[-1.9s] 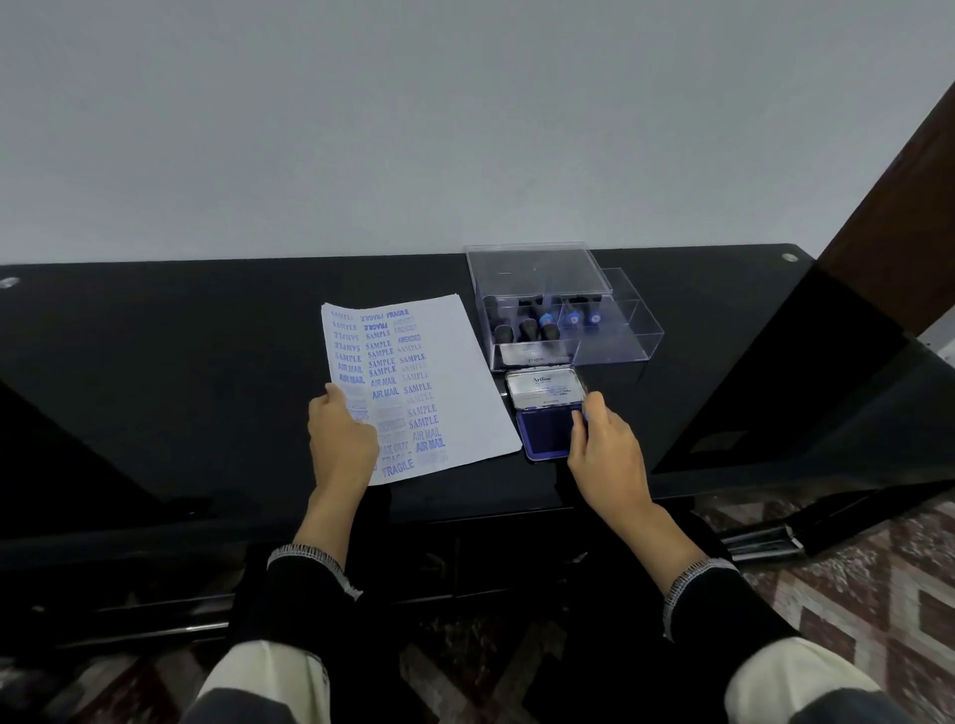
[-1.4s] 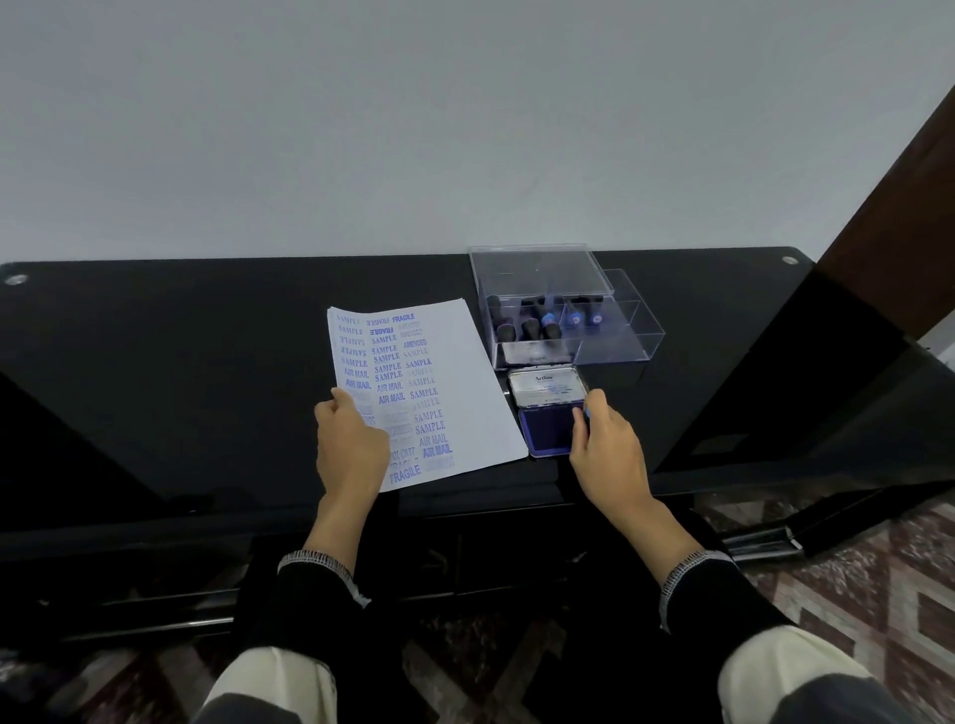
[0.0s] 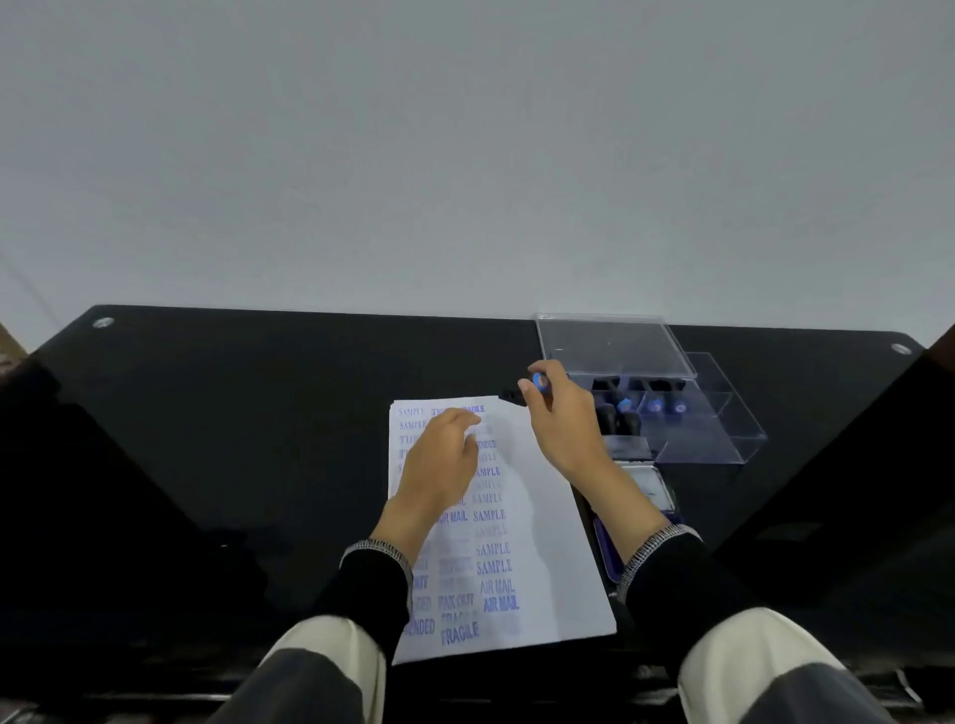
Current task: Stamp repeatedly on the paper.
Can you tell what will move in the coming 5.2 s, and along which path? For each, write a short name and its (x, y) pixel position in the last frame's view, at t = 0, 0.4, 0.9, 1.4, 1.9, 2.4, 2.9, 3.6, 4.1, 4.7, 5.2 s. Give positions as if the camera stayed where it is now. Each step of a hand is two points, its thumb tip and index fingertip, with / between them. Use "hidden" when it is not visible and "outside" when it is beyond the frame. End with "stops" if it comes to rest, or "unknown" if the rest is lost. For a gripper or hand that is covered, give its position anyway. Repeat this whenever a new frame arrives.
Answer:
black rubber stamp with blue cap: (527, 390) (512, 383) (506, 391) (504, 394) (504, 395) (503, 396) (503, 397) (503, 395) (503, 395) (536, 362) (540, 357)
left hand: (474, 430)/(476, 409) (480, 426)/(469, 398) (483, 430)/(477, 393) (483, 428)/(478, 394) (442, 419)/(429, 394) (425, 425)/(395, 397) (425, 424)/(395, 397) (426, 424)/(394, 397) (427, 424)/(395, 396) (426, 426)/(394, 398) (427, 428)/(413, 406)
right hand: (526, 379)/(527, 376) (505, 374)/(507, 376) (500, 381)/(501, 375) (499, 389)/(499, 377) (497, 390)/(499, 381) (500, 393)/(501, 387) (501, 394)/(500, 387) (502, 392)/(502, 386) (500, 390)/(500, 385) (541, 352)/(535, 356) (542, 349)/(537, 347)

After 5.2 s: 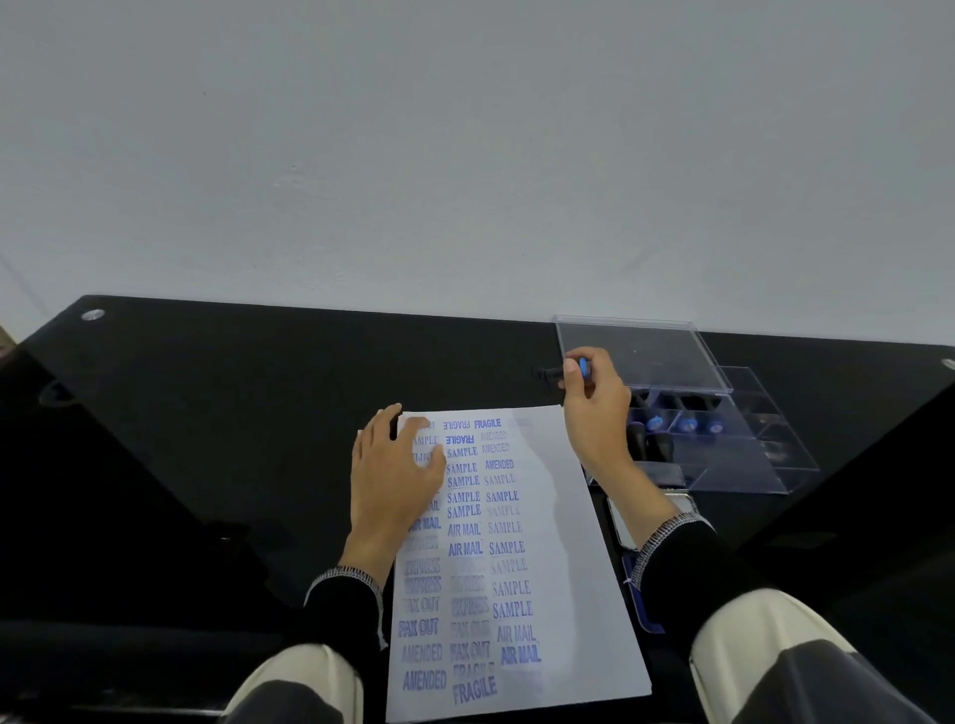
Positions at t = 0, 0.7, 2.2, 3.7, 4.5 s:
black rubber stamp with blue cap: (567, 372) (761, 560) (709, 566) stops
left hand: (438, 444)/(424, 418) (636, 564)/(621, 517) (629, 588)/(630, 528) (628, 587)/(631, 527) (576, 516)/(591, 505)
right hand: (570, 363)/(564, 361) (765, 532)/(756, 554) (688, 555)/(703, 550) (686, 555)/(705, 554) (690, 557)/(712, 561)

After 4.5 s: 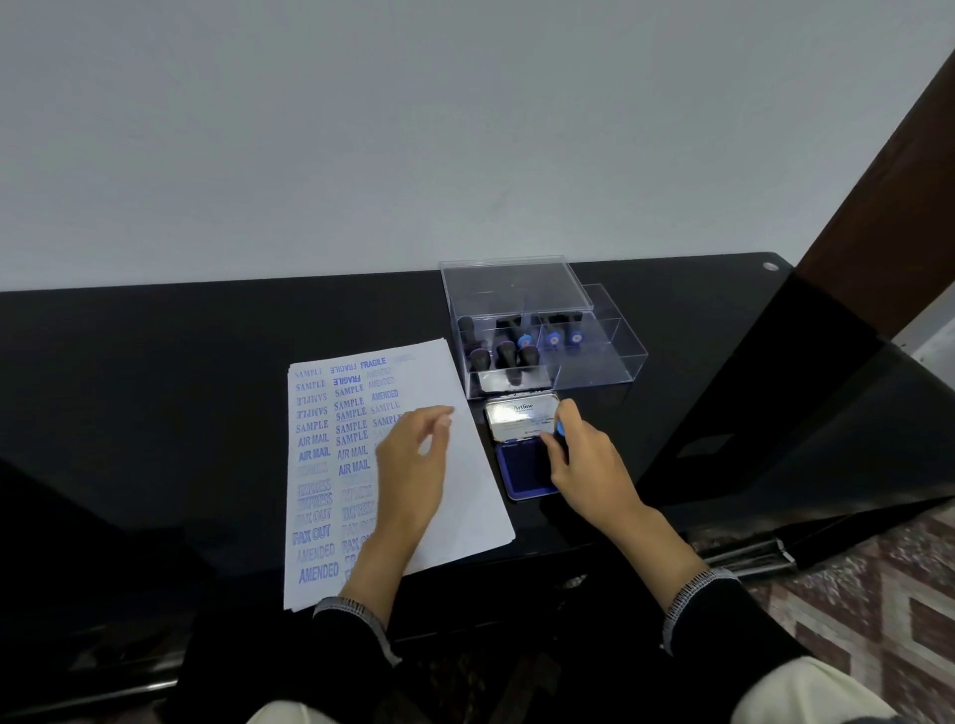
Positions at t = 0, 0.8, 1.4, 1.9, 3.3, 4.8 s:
black rubber stamp with blue cap: (560, 437) hidden hidden hidden (545, 443) (417, 345)
left hand: (443, 416)/(455, 405) (340, 442)/(291, 420) stops
right hand: (545, 437)/(556, 433) (550, 422)/(552, 435) (548, 422)/(553, 435) (550, 427)/(557, 439) (536, 443)/(536, 438) (412, 335)/(421, 337)

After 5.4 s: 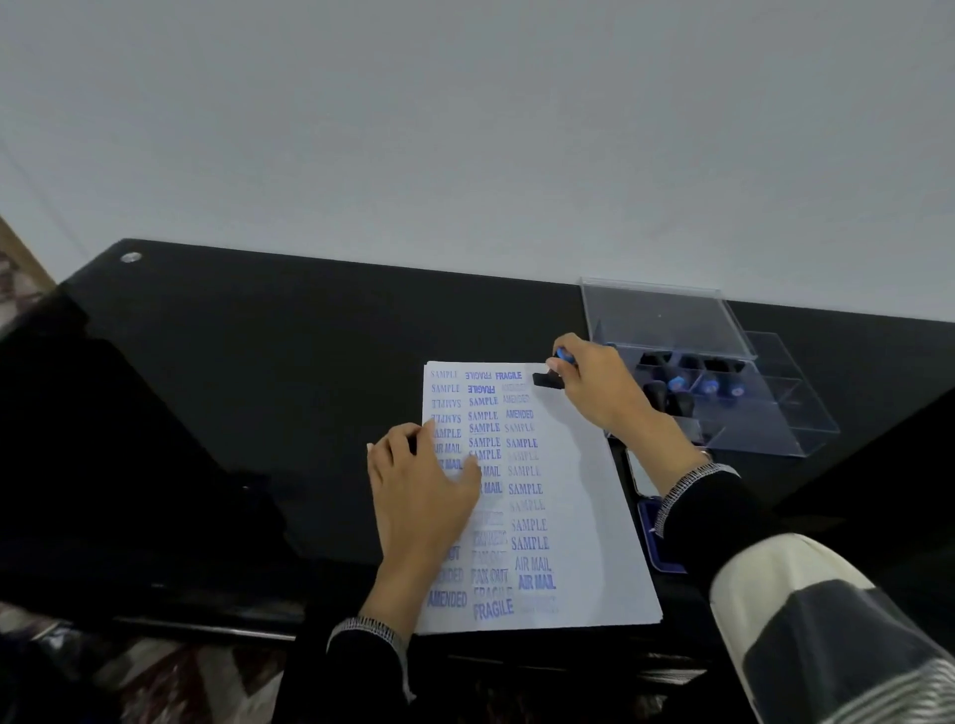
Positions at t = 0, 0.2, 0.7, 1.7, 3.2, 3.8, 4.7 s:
left hand: (470, 450)/(426, 416) (471, 450)/(426, 417) (471, 449)/(426, 416) (529, 413)/(529, 374) (478, 410)/(433, 370) stops
right hand: (553, 356)/(557, 360) (550, 360)/(555, 361) (545, 364)/(549, 358) (547, 370)/(548, 363) (548, 373)/(547, 362) (546, 374)/(546, 363) (548, 382)/(546, 368)

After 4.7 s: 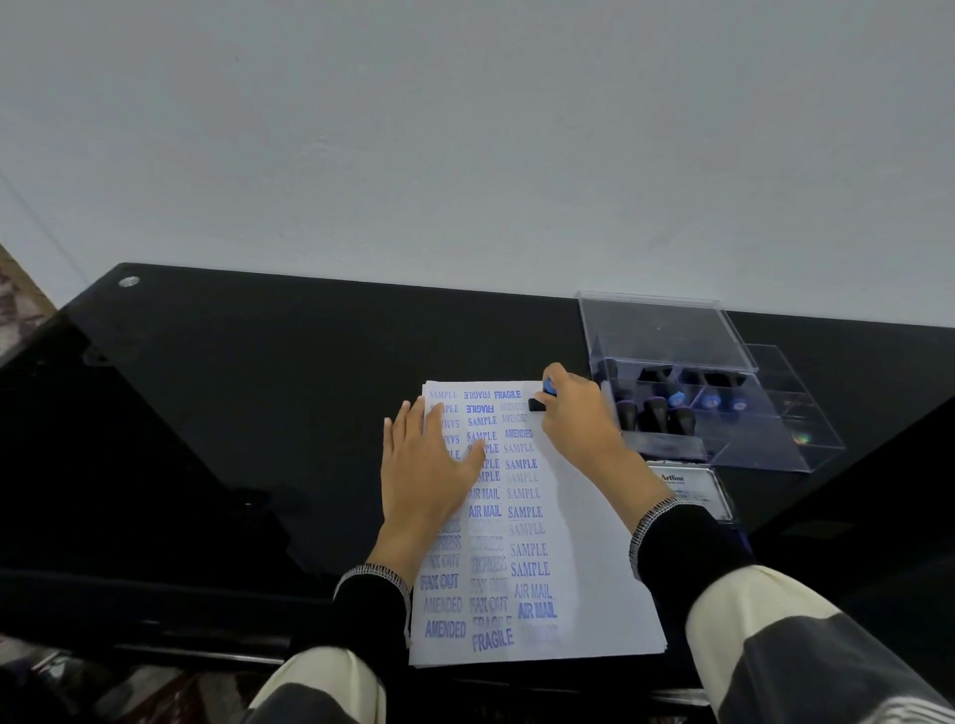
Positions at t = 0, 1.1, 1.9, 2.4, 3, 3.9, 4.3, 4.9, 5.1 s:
black rubber stamp with blue cap: (545, 396) (542, 392) (541, 391) (542, 393) (542, 393) (586, 361) (596, 368) (621, 362) (621, 362)
right hand: (547, 401)/(545, 387) (544, 390)/(546, 381) (542, 392)/(543, 380) (544, 395)/(544, 380) (546, 399)/(545, 384) (575, 359)/(578, 358) (595, 362)/(594, 362) (629, 356)/(622, 354) (628, 354)/(624, 354)

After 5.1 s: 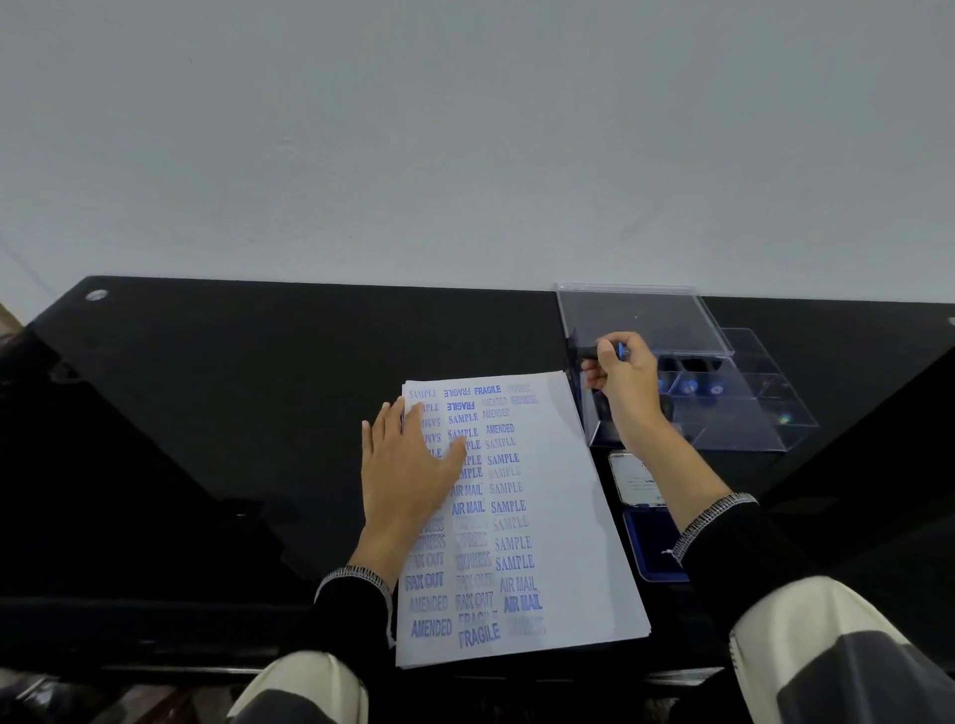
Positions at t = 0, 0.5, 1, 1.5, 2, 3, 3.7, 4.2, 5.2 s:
black rubber stamp with blue cap: (597, 352) (583, 404) (737, 432) (637, 347) (610, 363) stops
black rubber stamp with blue cap: (587, 362) (587, 362) (587, 362) (587, 362) (587, 362) (596, 375) (661, 382) (695, 486) (699, 518)
left hand: (458, 432)/(412, 395) (460, 433)/(447, 412) (572, 453)/(573, 431) (573, 462)/(569, 443) (564, 452)/(570, 443) (599, 358)/(571, 338) (655, 397)/(660, 395) (658, 489)/(653, 453) (548, 480)/(542, 451)
right hand: (603, 344)/(599, 344) (583, 411)/(583, 398) (722, 434)/(742, 438) (634, 344)/(631, 349) (617, 359)/(610, 360) (738, 405)/(722, 395) (756, 405)/(741, 394) (723, 470)/(722, 472) (683, 511)/(689, 514)

